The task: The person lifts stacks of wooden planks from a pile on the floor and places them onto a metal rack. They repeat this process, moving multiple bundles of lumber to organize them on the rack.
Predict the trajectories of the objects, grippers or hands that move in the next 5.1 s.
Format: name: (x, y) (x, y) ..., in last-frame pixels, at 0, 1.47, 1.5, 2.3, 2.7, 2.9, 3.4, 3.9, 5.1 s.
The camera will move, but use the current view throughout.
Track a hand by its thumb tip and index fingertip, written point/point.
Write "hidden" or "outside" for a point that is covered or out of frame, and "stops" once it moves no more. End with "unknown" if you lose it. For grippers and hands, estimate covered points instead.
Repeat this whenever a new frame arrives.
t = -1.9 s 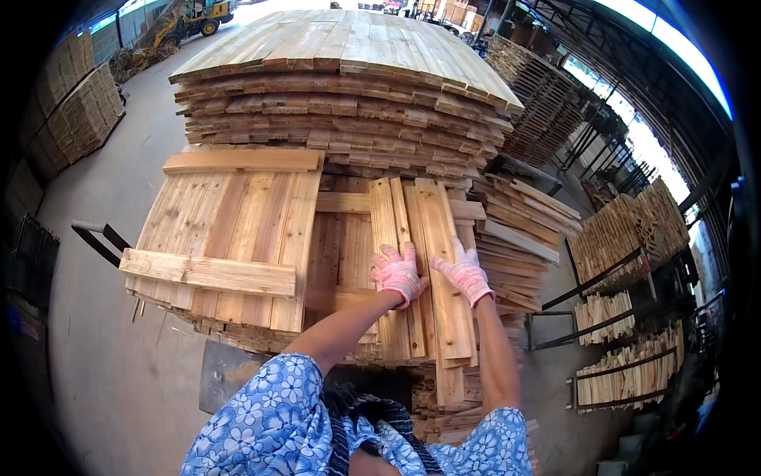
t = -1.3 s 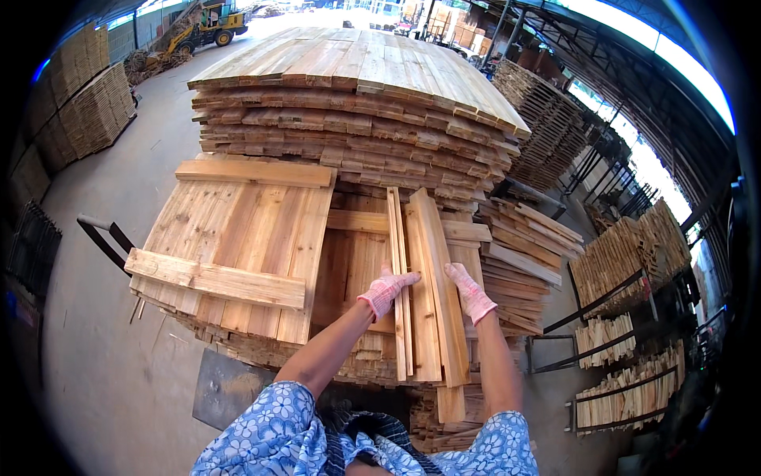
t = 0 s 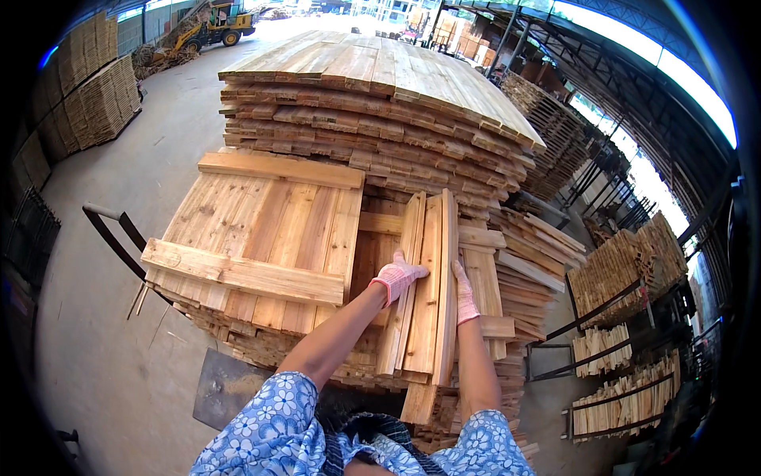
bundle of light wooden planks: (422, 286) (294, 248) (286, 243) (303, 245) (300, 258) (296, 262) (271, 239) (258, 240) (212, 220)
left hand: (428, 273)/(399, 250) (218, 210)/(215, 176) (231, 214)/(226, 179) (230, 227)/(243, 198) (260, 215)/(263, 180) (303, 235)/(299, 203) (266, 224)/(255, 193) (189, 195)/(191, 196) (204, 313)/(207, 284)
right hand: (455, 259)/(439, 259) (301, 191)/(321, 194) (301, 193)/(325, 196) (327, 217)/(350, 197) (347, 205)/(366, 198) (309, 238)/(342, 214) (318, 203)/(349, 177) (300, 192)/(325, 181) (290, 311)/(295, 262)

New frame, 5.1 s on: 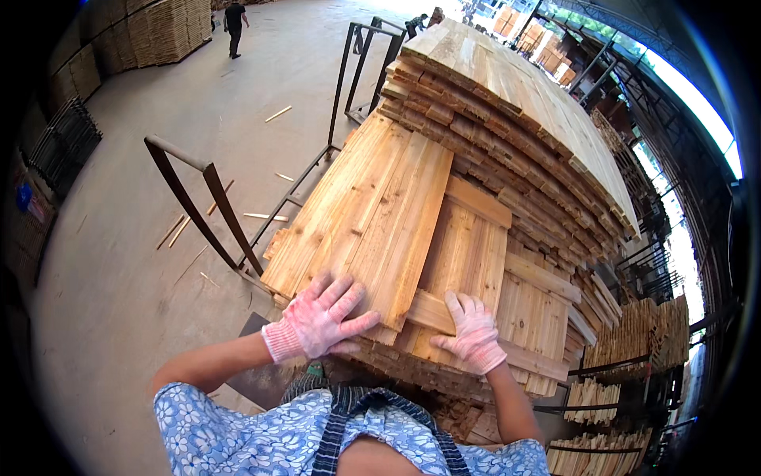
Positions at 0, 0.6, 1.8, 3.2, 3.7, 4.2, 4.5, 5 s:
left hand: (353, 334)/(373, 307) (336, 342)/(355, 313) (297, 176)/(283, 150) outside outside outside/(478, 474) outside/(473, 475) outside/(476, 471)
right hand: (433, 339)/(450, 293) (433, 283)/(453, 244) (413, 324)/(439, 289) outside outside outside outside outside

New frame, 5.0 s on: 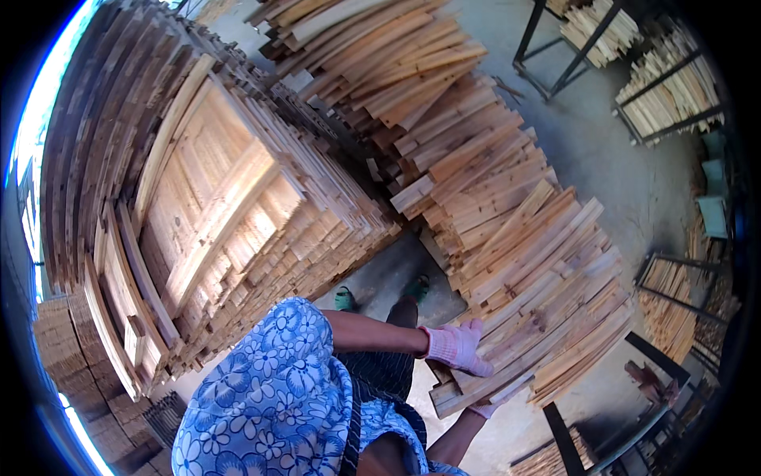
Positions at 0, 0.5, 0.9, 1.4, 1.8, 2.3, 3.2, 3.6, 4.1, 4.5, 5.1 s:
bundle of knotty wooden planks: (529, 339) (513, 275) (204, 187) (153, 222) (188, 195) (143, 241) (180, 207) (190, 195) (124, 260) (122, 296) (126, 315)
pair of orange-tinted planks: hidden hidden hidden hidden hidden hidden (158, 238) (182, 220) (123, 300) (112, 364) (125, 356)
left hand: (484, 375)/(468, 321) (455, 378)/(424, 293) (255, 354)/(221, 280) (188, 284)/(175, 268) (169, 218)/(158, 220) (119, 262)/(108, 256) (164, 241)/(146, 238) (176, 214)/(171, 220) (107, 300)/(114, 285) (116, 365)/(98, 353) (128, 358)/(115, 349)
right hand: (530, 377)/(524, 354) (544, 337)/(538, 296) (306, 154)/(295, 150) (176, 193)/(195, 170) (253, 150)/(264, 100) (177, 230)/(160, 190) (225, 136)/(221, 91) (224, 143)/(223, 91) (147, 192)/(154, 149) (109, 270)/(113, 228) (120, 269)/(116, 236)

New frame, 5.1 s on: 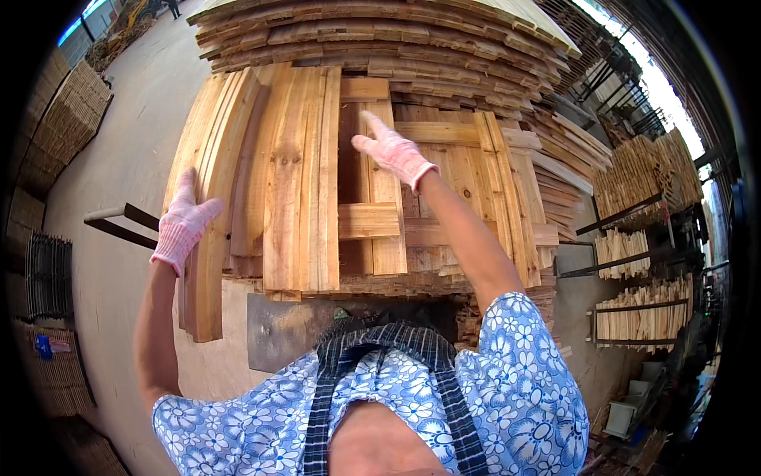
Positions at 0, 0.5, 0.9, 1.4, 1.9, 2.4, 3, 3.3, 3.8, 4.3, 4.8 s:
bundle of knotty wooden planks: (303, 178) (303, 178) (303, 178) (303, 178) (303, 178) (318, 187) (324, 179) (310, 191) (310, 191) (309, 160) (288, 172)
pair of orange-tinted planks: (208, 196) (214, 181) (224, 187) (233, 181) (236, 175) (337, 167) (244, 187) (211, 206) (255, 341) (285, 270) (265, 284)
left hand: (215, 204)/(189, 172) (208, 189)/(196, 173) (237, 196)/(221, 151) (247, 199)/(225, 148) (253, 169)/(227, 133) (370, 139)/(332, 111) (268, 175)/(238, 146) (224, 182)/(190, 162) (199, 335)/(212, 328) (242, 252)/(229, 271) (238, 273)/(227, 294)
right hand: (361, 142)/(375, 115) (499, 186)/(513, 155) (403, 137)/(423, 112) (425, 147)/(439, 121) (457, 169)/(478, 145) (386, 129)/(388, 119) (369, 140)/(386, 126) (396, 101)/(400, 93) (368, 95)/(378, 86) (357, 79)/(376, 63) (355, 119)/(374, 106)

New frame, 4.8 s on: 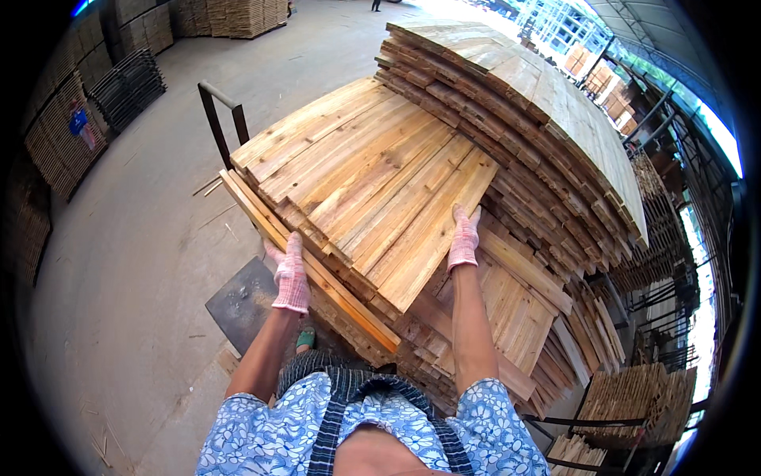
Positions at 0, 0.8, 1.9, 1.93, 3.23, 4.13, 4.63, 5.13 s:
bundle of knotty wooden planks: (398, 202) (423, 196) stops
pair of orange-tinted planks: (307, 262) (332, 179) (370, 208) stops
pair of pale whitish planks: hidden hidden (603, 374) (603, 374) (568, 356) (623, 328) (509, 202) (425, 118)
left hand: (297, 236)/(270, 242) (329, 177)/(320, 179) (423, 177)/(423, 162) (448, 193)/(448, 178) (513, 339)/(527, 324) (594, 324)/(589, 326) (521, 222)/(519, 226) (431, 190)/(425, 161)
right hand: (466, 207)/(483, 209) (398, 259)/(393, 206) (542, 381)/(561, 374) (546, 393)/(563, 388) (549, 328)/(536, 334) (548, 405)/(555, 393) (499, 309)/(526, 258) (476, 177)/(469, 144)

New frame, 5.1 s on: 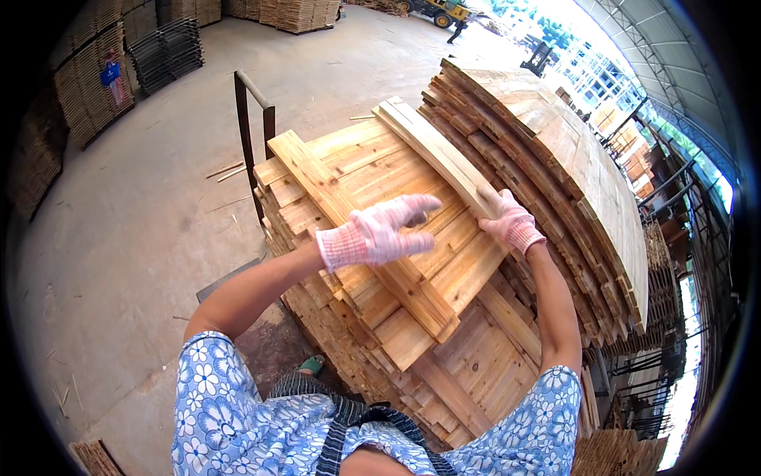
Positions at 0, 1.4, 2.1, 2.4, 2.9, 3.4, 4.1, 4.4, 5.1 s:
pair of pale whitish planks: (442, 155) (468, 183) stops
bundle of mixed pale and tan planks: (583, 391) (583, 391) (583, 391) (583, 391) (583, 391) (583, 391) (571, 392) (569, 397) (568, 402)
left hand: (436, 244)/(435, 206) (457, 320)/(487, 284) (460, 363)/(463, 354) (462, 376)/(466, 366) (470, 390)/(470, 378) (568, 437)/(565, 435) (581, 369)/(576, 360) (582, 380)/(569, 367) (579, 394)/(570, 376)
right hand: (483, 226)/(483, 189) (509, 310)/(515, 282) outside outside outside (546, 431)/(541, 427) (575, 394)/(565, 396) (576, 394)/(560, 399) (577, 409)/(566, 402)

